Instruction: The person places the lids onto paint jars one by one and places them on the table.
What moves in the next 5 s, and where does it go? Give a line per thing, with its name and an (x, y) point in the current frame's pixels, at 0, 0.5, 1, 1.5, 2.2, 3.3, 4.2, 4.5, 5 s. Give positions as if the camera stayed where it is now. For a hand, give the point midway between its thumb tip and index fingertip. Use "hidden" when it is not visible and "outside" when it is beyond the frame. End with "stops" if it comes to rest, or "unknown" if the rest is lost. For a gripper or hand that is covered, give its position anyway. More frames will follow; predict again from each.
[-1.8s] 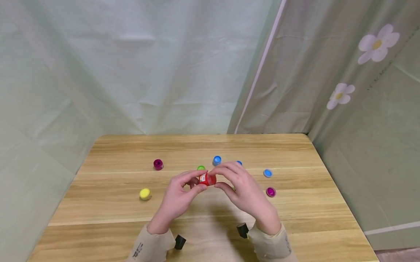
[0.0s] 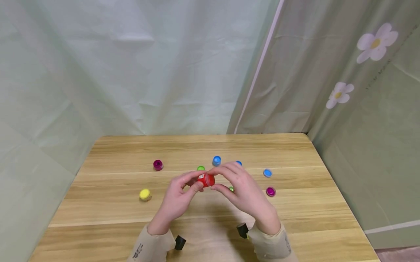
red paint jar: (203, 180) (205, 181) (204, 180) (202, 179) (203, 181) (203, 181) (202, 180) (204, 181) (192, 178)
red jar lid: (210, 180) (211, 180) (210, 180) (208, 179) (210, 181) (210, 180) (209, 180) (208, 181) (193, 176)
left hand: (198, 179) (200, 182) (199, 181) (196, 178) (198, 180) (198, 183) (198, 181) (200, 182) (188, 179)

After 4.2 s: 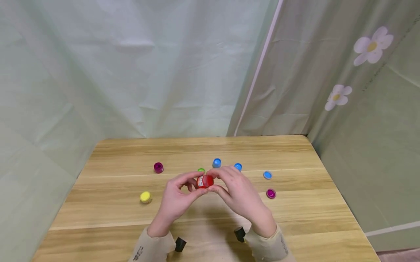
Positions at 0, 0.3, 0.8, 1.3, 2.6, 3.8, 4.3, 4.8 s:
red paint jar: (202, 182) (204, 183) (192, 181) (162, 187) (157, 198) stops
red jar lid: (209, 181) (208, 183) (193, 178) (162, 186) (157, 196) stops
left hand: (198, 183) (201, 184) (188, 181) (158, 187) (151, 198) (151, 167) (152, 169) (146, 165)
right hand: (200, 183) (199, 184) (206, 179) (215, 185) (225, 187) (233, 187) (233, 186) (240, 183)

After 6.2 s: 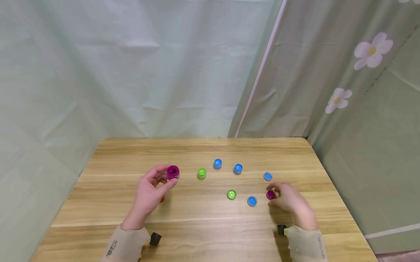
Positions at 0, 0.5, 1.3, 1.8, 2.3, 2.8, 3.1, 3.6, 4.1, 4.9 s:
magenta paint jar: (173, 172) (175, 170) (195, 173) (206, 176) (208, 179) stops
magenta jar lid: (270, 194) (271, 195) (248, 165) (230, 169) (219, 176) (217, 178) stops
left hand: (167, 175) (169, 172) (188, 175) (199, 177) (203, 181) (203, 180) (203, 179) (205, 181) (206, 181) (203, 183)
right hand: (262, 197) (262, 197) (239, 167) (219, 170) (210, 177) (208, 179) stops

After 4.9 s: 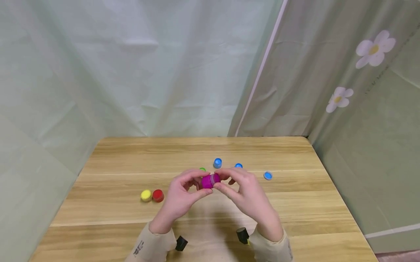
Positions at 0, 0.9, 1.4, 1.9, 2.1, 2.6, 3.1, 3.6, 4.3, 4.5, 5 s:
magenta jar lid: (216, 179) (219, 187) (215, 185) (216, 179) (216, 180) (216, 180) (217, 180) (211, 175) (215, 179) (215, 178) (210, 176)
left hand: (203, 183) (207, 188) (203, 186) (206, 184) (204, 183) (205, 183) (206, 185) (199, 177) (204, 183) (204, 182) (198, 175)

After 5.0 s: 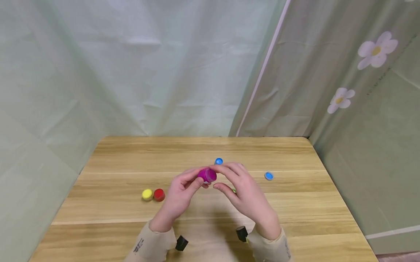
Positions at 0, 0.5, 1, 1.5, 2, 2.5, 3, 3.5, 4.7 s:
magenta paint jar: (205, 175) (206, 179) (207, 180) (210, 184) (207, 178) (208, 179) (208, 178) (200, 173) (170, 192)
magenta jar lid: (211, 175) (214, 179) (216, 178) (217, 180) (214, 178) (216, 178) (216, 177) (206, 172) (171, 191)
left hand: (199, 175) (201, 178) (204, 181) (208, 185) (203, 178) (204, 180) (204, 180) (195, 175) (166, 194)
right hand: (204, 177) (205, 180) (206, 182) (211, 184) (206, 176) (206, 179) (206, 177) (217, 167) (238, 179)

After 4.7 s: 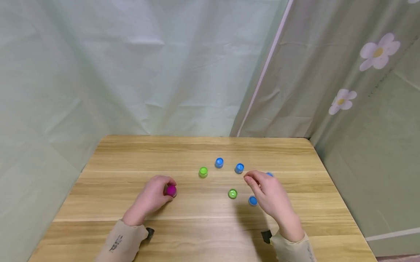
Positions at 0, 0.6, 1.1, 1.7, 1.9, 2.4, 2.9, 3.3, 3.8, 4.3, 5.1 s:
green paint jar: (203, 172) (203, 172) (203, 172) (203, 172) (203, 172) (205, 172) (206, 173) (197, 168) (194, 170) (198, 170) (204, 172)
green jar lid: (232, 194) (232, 194) (232, 194) (232, 194) (232, 194) (232, 194) (232, 194) (232, 194) (232, 194) (233, 193) (229, 167)
left hand: (167, 193) (166, 194) (183, 179) (197, 173) (197, 173) (197, 172) (199, 173) (194, 167) (189, 171) (192, 171) (197, 172)
right hand: (238, 179) (241, 180) (248, 178) (272, 180) (271, 181) (268, 182) (265, 182) (244, 182) (223, 197) (223, 196) (219, 163)

